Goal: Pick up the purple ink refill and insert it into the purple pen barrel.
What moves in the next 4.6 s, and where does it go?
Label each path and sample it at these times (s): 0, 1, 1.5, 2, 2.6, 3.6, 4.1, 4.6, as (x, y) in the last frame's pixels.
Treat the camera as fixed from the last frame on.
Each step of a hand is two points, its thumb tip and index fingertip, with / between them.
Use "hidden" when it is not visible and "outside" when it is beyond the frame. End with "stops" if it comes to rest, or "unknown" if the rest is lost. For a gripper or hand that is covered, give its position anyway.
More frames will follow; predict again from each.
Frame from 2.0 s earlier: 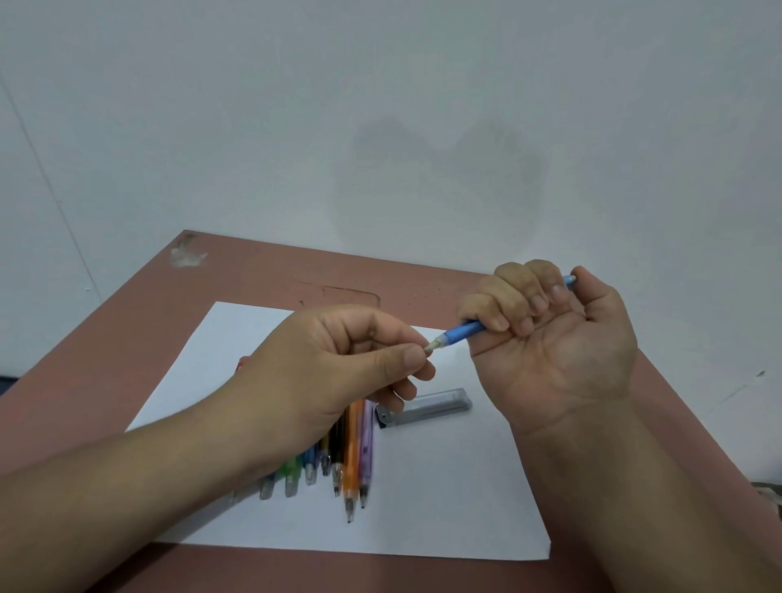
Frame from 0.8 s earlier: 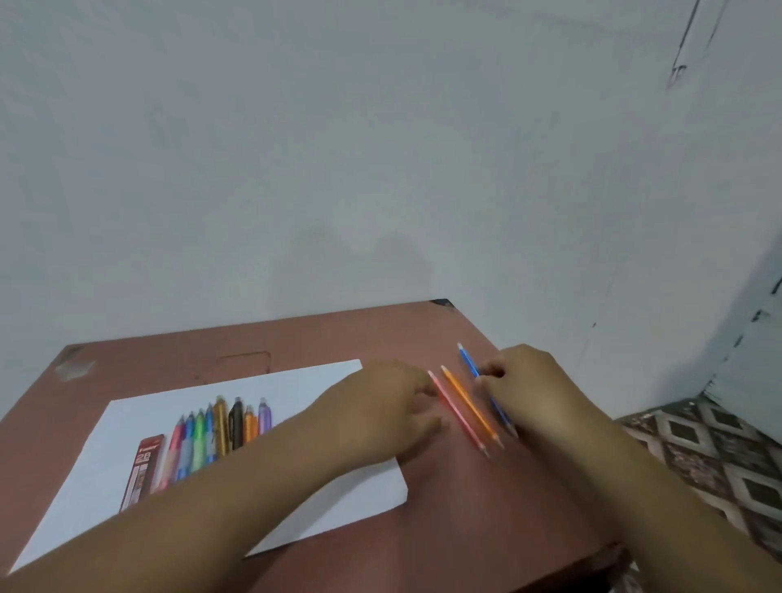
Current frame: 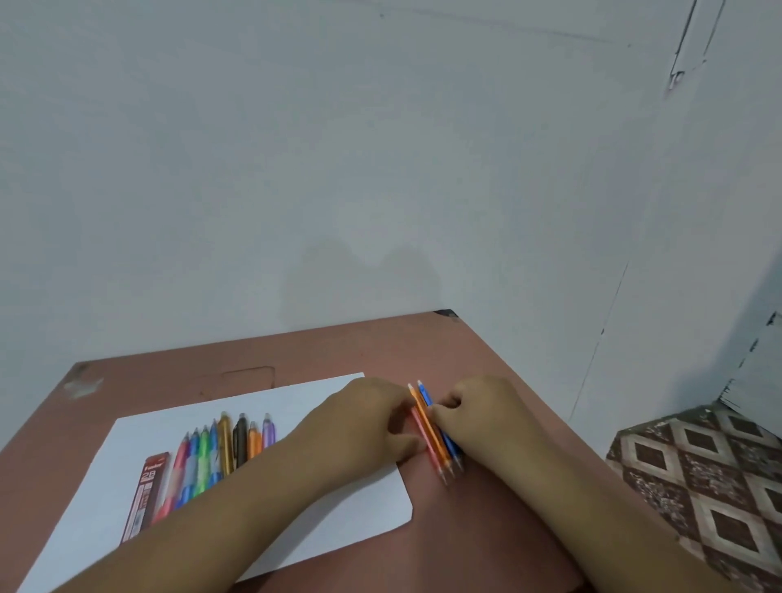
purple mechanical pencil: (269, 434) (269, 434) (266, 420) (179, 395) (184, 396) (176, 402) (179, 400) (222, 394)
small clear pencil end cap: hidden (274, 421) (262, 398) (249, 373) hidden hidden (287, 398) (298, 387)
left hand: (425, 435)/(411, 420) (214, 416)/(220, 413) (198, 387)/(218, 394) (213, 391)/(226, 373) (206, 396)/(214, 385) (210, 401)/(214, 398) (208, 399)/(215, 391) (228, 388)/(241, 381)
right hand: (434, 402)/(452, 426) (278, 427)/(256, 425) (298, 376)/(296, 387) (249, 362)/(247, 372) (303, 383)/(302, 380) (262, 376)/(256, 374) (281, 399)/(279, 394) (311, 457)/(305, 441)

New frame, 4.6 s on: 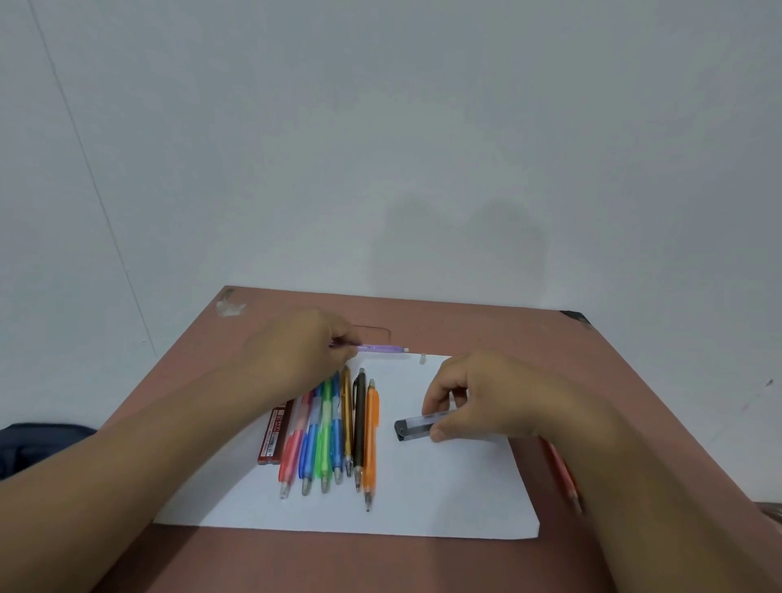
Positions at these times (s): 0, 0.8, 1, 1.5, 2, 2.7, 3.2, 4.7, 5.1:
purple mechanical pencil: (367, 348) (376, 349) (379, 349) (388, 349) (388, 349) (388, 349) (388, 349) hidden hidden
clear lead refill case with black lid: (431, 424) (417, 356) (409, 356) (423, 349) (419, 342) (421, 337) (452, 333) (413, 331) (415, 337)
left hand: (354, 342)/(364, 337) (399, 349)/(414, 329) (387, 346)/(407, 330) (372, 326)/(393, 324) (387, 340)/(400, 344) (391, 321)/(400, 339) (367, 303)/(395, 336) (370, 314)/(402, 349) (368, 313)/(397, 348)
right hand: (428, 433)/(423, 415) (413, 368)/(421, 359) (408, 368)/(412, 360) (422, 363)/(407, 344) (438, 344)/(413, 326) (420, 340)/(412, 329) (452, 337)/(450, 343) (430, 344)/(405, 301) (435, 347)/(404, 280)

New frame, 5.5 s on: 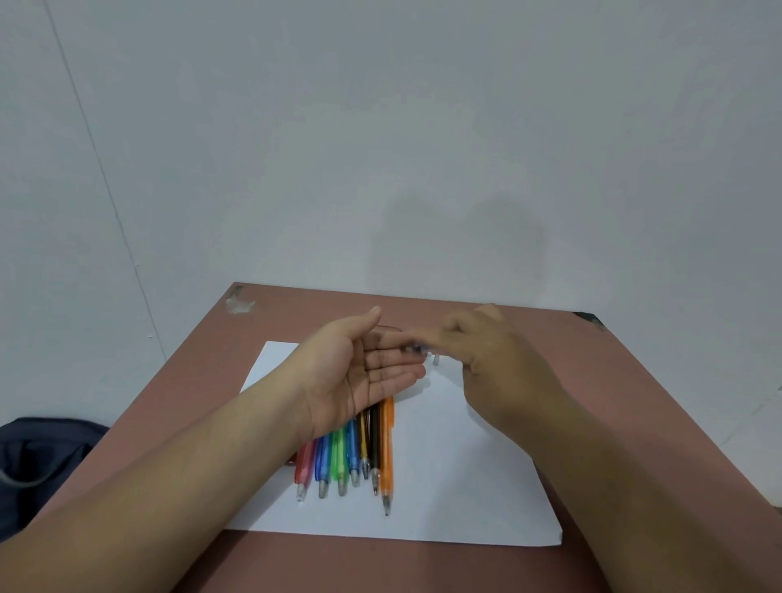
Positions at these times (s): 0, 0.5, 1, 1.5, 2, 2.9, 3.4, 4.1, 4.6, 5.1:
clear lead refill case with black lid: (422, 347) (430, 339) (444, 324) (442, 331) (442, 324) (445, 324) (448, 329) (436, 344) (443, 338) (443, 340)
left hand: (382, 314)/(414, 347) (395, 324)/(414, 346) (400, 334)/(416, 344) (405, 341)/(418, 346) (392, 320)/(416, 350) (397, 333)/(415, 349) (388, 326)/(414, 342) (381, 309)/(404, 328) (374, 315)/(382, 323) (368, 302)/(375, 309)
right hand: (473, 355)/(400, 311) (446, 348)/(410, 293) (448, 320)/(460, 288) (425, 340)/(426, 316) (440, 325)/(436, 276) (441, 326)/(434, 293) (434, 330)/(446, 309) (428, 347)/(433, 338) (433, 341)/(439, 334) (433, 342)/(441, 335)

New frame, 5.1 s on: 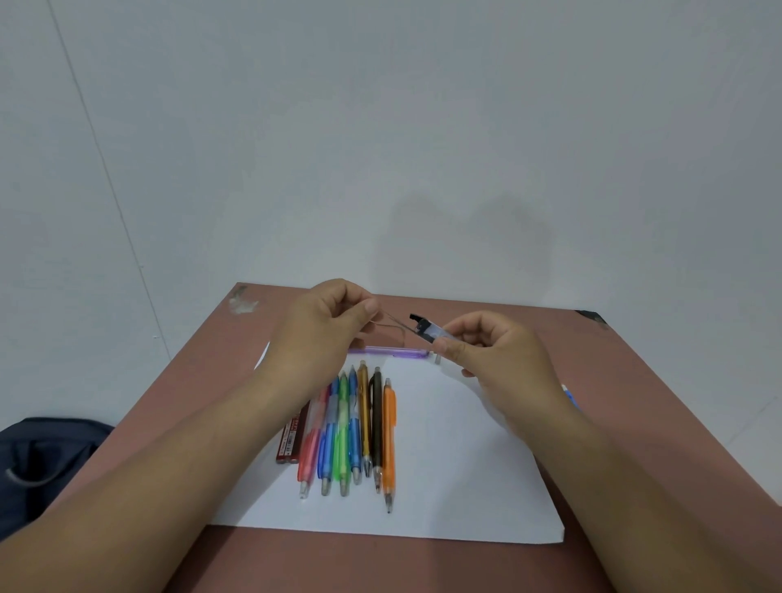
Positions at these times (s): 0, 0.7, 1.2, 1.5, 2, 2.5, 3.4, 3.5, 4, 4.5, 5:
purple mechanical pencil: (386, 351) (386, 351) (386, 351) (386, 351) (386, 351) (386, 351) (386, 351) (386, 351) (386, 351) (401, 353) (397, 321)
clear lead refill case with black lid: (445, 339) (448, 339) (445, 347) (442, 349) (443, 351) (433, 365) (443, 409) (446, 414) (456, 423) stops
thin pencil lead: (396, 320) (382, 301) (416, 338) (406, 317) (383, 294) (383, 293) (388, 304) (392, 310) (422, 329) (452, 321) (455, 302)
left hand: (370, 301)/(377, 308) (357, 281)/(366, 293) (397, 315)/(400, 324) (371, 296)/(381, 304) (348, 280)/(359, 287) (348, 277)/(357, 283) (354, 284)/(363, 290) (362, 289)/(370, 298) (414, 318)/(417, 318) (388, 340)/(395, 336) (373, 318)/(388, 316)
right hand: (435, 341)/(443, 334) (436, 335)/(444, 333) (429, 341)/(440, 335) (429, 344)/(443, 304) (431, 346)/(442, 298) (419, 358)/(421, 314) (423, 393)/(410, 368) (424, 396)/(406, 382) (427, 339)/(425, 337) (460, 326)/(453, 324) (462, 313)/(461, 309)

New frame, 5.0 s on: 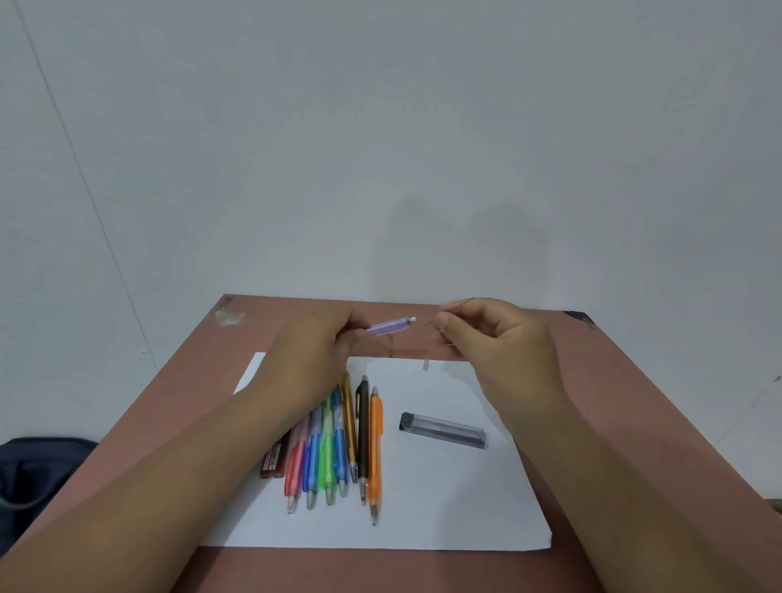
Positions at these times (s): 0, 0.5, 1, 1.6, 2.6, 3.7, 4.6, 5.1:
purple mechanical pencil: (379, 329) (384, 333) (385, 334) (387, 332) (373, 321) (378, 325) (494, 328) (500, 333)
small clear pencil end cap: (426, 364) (426, 364) (426, 364) (426, 364) (425, 362) (423, 319) (544, 291) (553, 298)
thin pencil lead: (437, 308) (421, 306) (419, 318) (419, 317) hidden hidden hidden hidden
left hand: (358, 326)/(373, 324) (374, 333)/(387, 332) (376, 336)/(392, 337) (378, 335)/(392, 335) (368, 326)/(376, 319) (369, 328)/(380, 322) (393, 315)/(439, 368) (397, 325)/(445, 368)
right hand: (445, 318)/(443, 315) (439, 317)/(433, 308) (433, 320)/(429, 312) (425, 328)/(422, 311) (433, 358)/(423, 367) (433, 322)/(426, 310) (544, 282)/(520, 304) (550, 289)/(537, 316)

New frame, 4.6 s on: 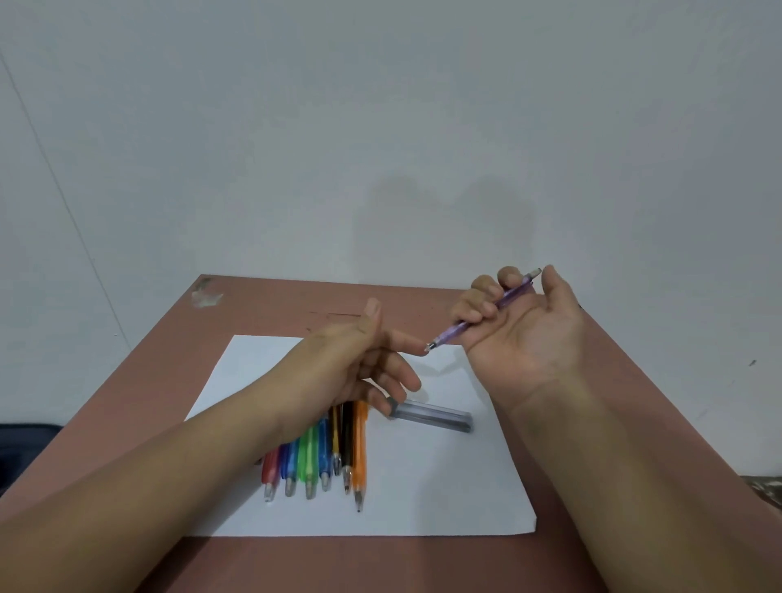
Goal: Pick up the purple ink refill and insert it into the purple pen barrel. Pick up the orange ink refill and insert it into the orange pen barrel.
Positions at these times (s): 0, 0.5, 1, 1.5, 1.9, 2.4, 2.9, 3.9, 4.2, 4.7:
purple mechanical pencil: (484, 309) (489, 314) (490, 314) (492, 315) (490, 315) (483, 318) (467, 308) (578, 403) (570, 402) (569, 404)
small clear pencil end cap: (535, 273) (545, 281) (547, 284) (550, 285) (548, 285) (541, 288) (516, 270) (564, 375) (560, 380) (556, 380)
left hand: (378, 296)/(425, 352) (382, 306)/(432, 352) (379, 307)/(428, 354) (376, 305)/(428, 353) (380, 312)/(428, 353) (406, 354)/(423, 354) (403, 348)/(411, 355) (562, 452)/(540, 420) (571, 456)/(546, 420) (389, 392)/(389, 353)
right hand: (535, 264)/(510, 286) (542, 270)/(527, 299) (544, 275)/(531, 300) (546, 276)/(532, 303) (543, 276)/(531, 303) (535, 282)/(529, 305) (517, 258)/(480, 278) (580, 404)/(570, 403) (572, 402)/(566, 417) (486, 369)/(471, 368)

